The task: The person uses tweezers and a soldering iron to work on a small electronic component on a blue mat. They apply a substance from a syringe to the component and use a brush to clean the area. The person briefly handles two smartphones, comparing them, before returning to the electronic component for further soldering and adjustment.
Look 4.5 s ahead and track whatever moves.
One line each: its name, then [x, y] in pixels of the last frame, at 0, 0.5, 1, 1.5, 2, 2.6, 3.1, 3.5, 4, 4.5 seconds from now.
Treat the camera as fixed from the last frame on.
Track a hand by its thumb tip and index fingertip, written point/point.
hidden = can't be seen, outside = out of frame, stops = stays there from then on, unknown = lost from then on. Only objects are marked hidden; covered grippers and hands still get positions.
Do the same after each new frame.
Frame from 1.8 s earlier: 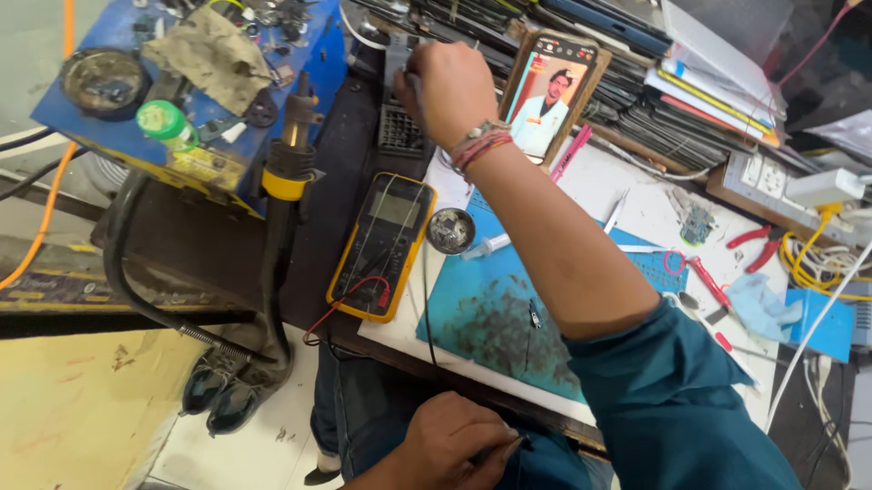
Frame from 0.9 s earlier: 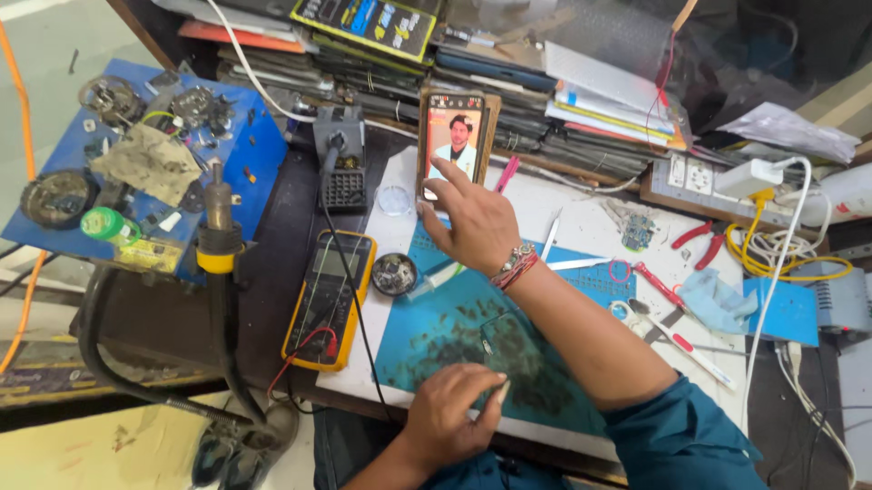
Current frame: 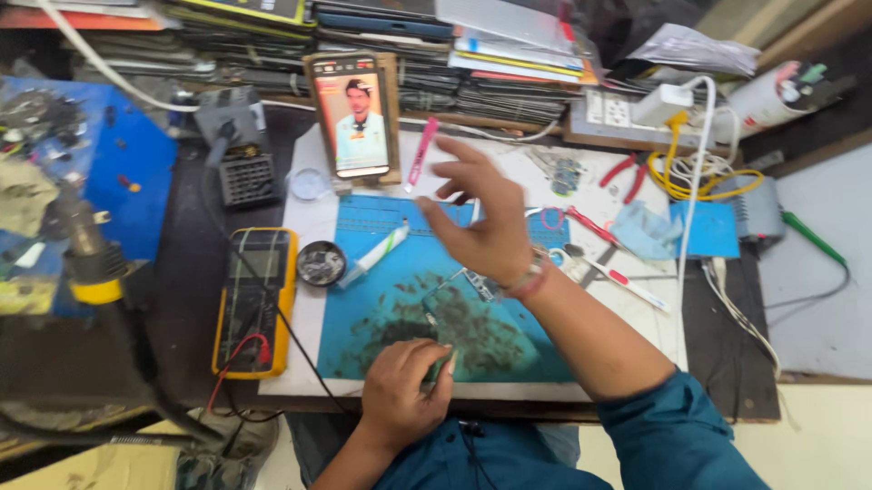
blue smartphone: hidden hidden [558, 209] [485, 324] [498, 362] [495, 339] [413, 308] [418, 311] stops
black phone case: hidden hidden [558, 211] [492, 327] [498, 357] [505, 333] [570, 271] [566, 250] stops
left hand: [448, 368]/[445, 352] [456, 369]/[453, 353] [451, 362]/[438, 317] [488, 371]/[445, 292] [493, 399]/[476, 320] [510, 382]/[482, 296] [329, 299]/[432, 249] [329, 299]/[446, 260] [331, 300]/[443, 258] [328, 303]/[439, 257]
right hand: [432, 203]/[443, 171] outside [552, 292]/[543, 305] [527, 343]/[513, 321] [530, 314]/[525, 345] [520, 338]/[513, 300] [613, 281]/[617, 263] [612, 266]/[611, 251] [613, 263]/[606, 253] [621, 267]/[615, 250]

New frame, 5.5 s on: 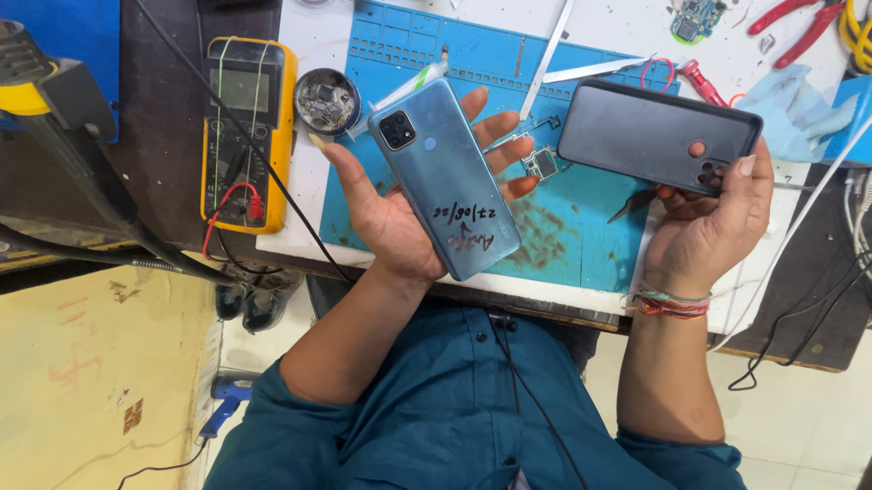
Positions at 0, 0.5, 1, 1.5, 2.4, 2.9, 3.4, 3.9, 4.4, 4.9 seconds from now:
blue smartphone: [446, 180] [464, 196] [484, 198] [491, 210] [494, 214] [497, 218] [502, 219] [497, 218] [504, 227] [499, 234]
black phone case: [659, 137] [663, 126] [659, 121] stops
left hand: [315, 151]/[478, 100] [410, 140]/[467, 132] [380, 169]/[516, 150] [390, 169]/[529, 171] [387, 164]/[538, 170] [431, 164]/[532, 188] [424, 170]/[540, 175] [421, 167]/[540, 174] [422, 171]/[537, 186] [470, 183]/[530, 203]
right hand: [754, 159]/[751, 127] [742, 160]/[749, 129] [726, 160]/[740, 129] stops

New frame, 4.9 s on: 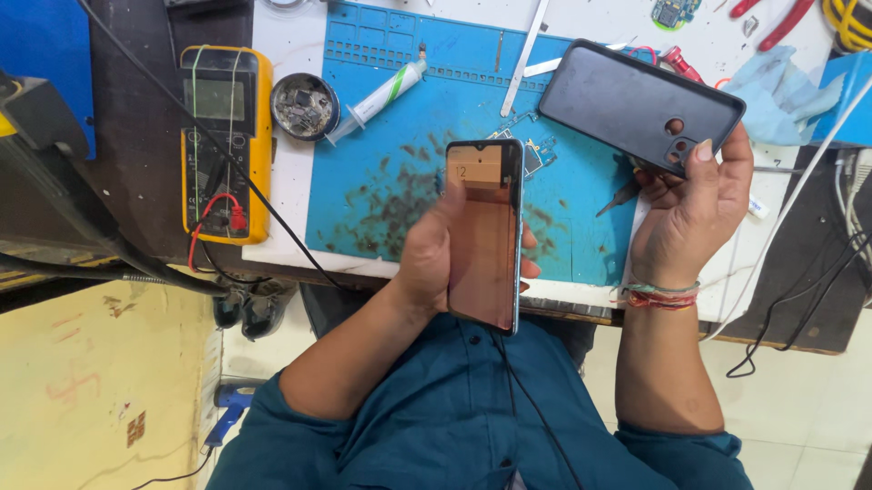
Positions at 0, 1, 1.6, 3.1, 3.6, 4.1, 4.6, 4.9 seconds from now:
blue smartphone: [484, 234] [492, 233] [485, 235] [487, 201] stops
left hand: [451, 184]/[514, 201] [502, 230]/[515, 215] [503, 248]/[512, 228] [396, 203]/[497, 155] [390, 197]/[505, 161] stops
right hand: [709, 145]/[725, 117] [694, 147]/[720, 115] [691, 147]/[720, 114] [692, 148]/[723, 114] [689, 149]/[718, 118] [691, 148]/[718, 120] [691, 147]/[721, 114] [699, 148]/[719, 121]

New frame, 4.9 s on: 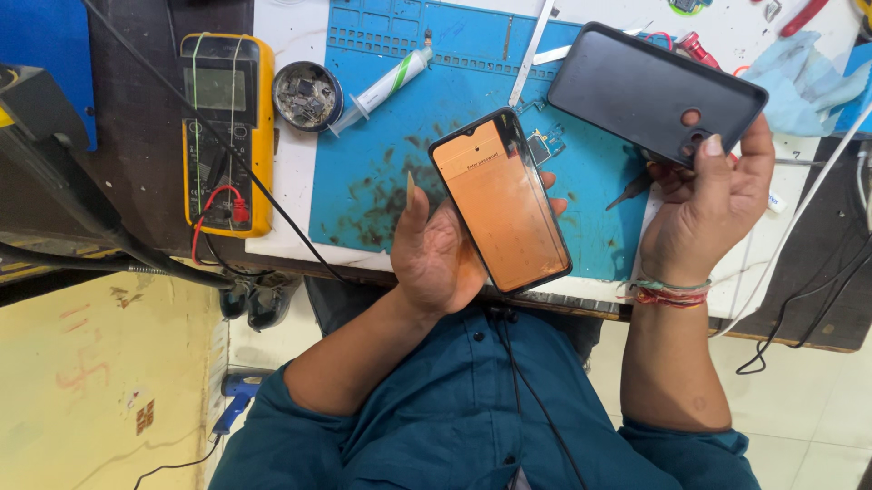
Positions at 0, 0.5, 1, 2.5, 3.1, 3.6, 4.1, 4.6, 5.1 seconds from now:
blue smartphone: [500, 201] [504, 205] [496, 228] [515, 243] [589, 249] [619, 233] [631, 226] [768, 85] [775, 81]
black phone case: [657, 95] [658, 127] [655, 136] [601, 246] [596, 253] [615, 227] [631, 223] [765, 86] [774, 83]
left hand: [400, 189]/[519, 152] [403, 186]/[523, 157] [460, 187]/[520, 192] [501, 209]/[530, 199] [559, 260]/[571, 221] [538, 249]/[558, 232] [548, 266]/[568, 244] [522, 251]/[532, 217] [431, 224]/[427, 202]
right hand: [718, 138]/[740, 109] [750, 145]/[759, 116] [754, 145]/[758, 117] [664, 178]/[646, 164] [655, 211]/[647, 179] [740, 203]/[706, 185] [735, 208]/[718, 193] [832, 145]/[798, 135] [805, 155]/[784, 144]

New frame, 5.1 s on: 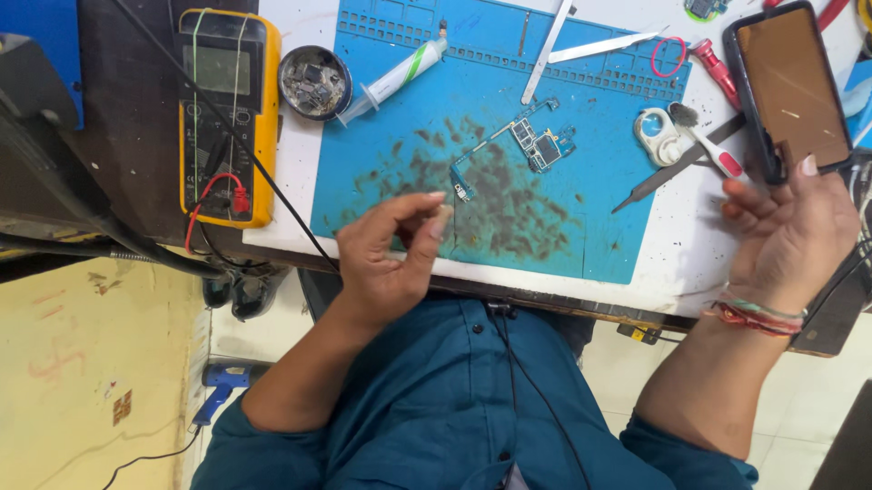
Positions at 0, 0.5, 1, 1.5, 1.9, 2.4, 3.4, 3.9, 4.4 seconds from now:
syringe with green label: [398, 76] [417, 55] [423, 100] [423, 125] [430, 125] [438, 130] [449, 88] [418, 72] [418, 72]
straight metal tweezers: [548, 45] [548, 45] [548, 45] [580, 66] [620, 93] [608, 99] [618, 143] [625, 195] [622, 199]
white and red toothbrush: [728, 162] [724, 194] [725, 199] [725, 204] stops
left hand: [441, 216]/[438, 193] [416, 94]/[410, 40] [420, 126]/[411, 70] [429, 142]/[420, 95] [436, 141]/[425, 98] [438, 143]/[431, 101] [424, 121]/[439, 63] unknown
right hand: [813, 166]/[791, 154] [758, 176]/[769, 154] [639, 66]/[613, 34] outside [523, 102]/[540, 94] [491, 114]/[513, 94] [565, 133]/[575, 119] [569, 174]/[583, 156] [569, 182]/[584, 163]

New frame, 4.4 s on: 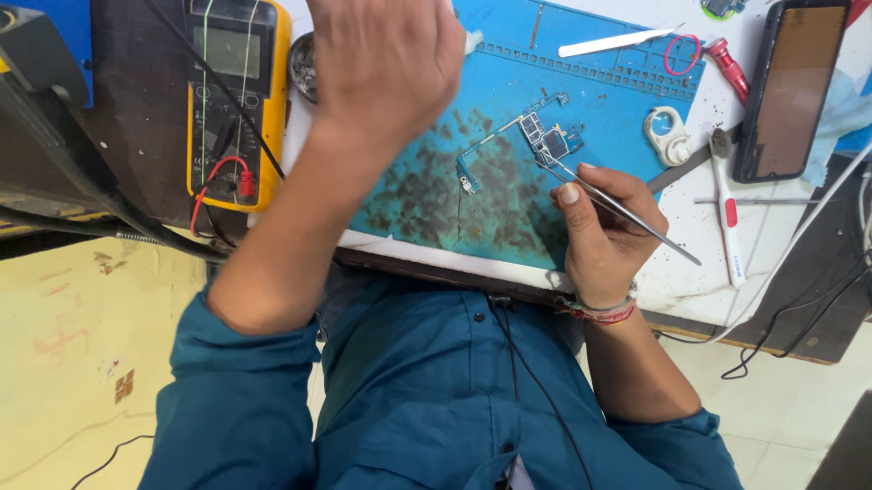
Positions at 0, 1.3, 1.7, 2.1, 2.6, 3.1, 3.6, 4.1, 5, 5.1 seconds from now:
straight metal tweezers: [620, 208] [527, 237] [530, 238] [528, 237] [529, 237] [528, 237] [531, 239] [532, 232] stops
right hand: [568, 190]/[583, 172] [492, 219]/[497, 208] [494, 219]/[497, 209] [494, 218]/[498, 210] [495, 219]/[499, 211] [494, 218]/[498, 210] [497, 218]/[502, 208] [501, 212]/[505, 198] [495, 212]/[499, 201] [494, 212]/[498, 201]

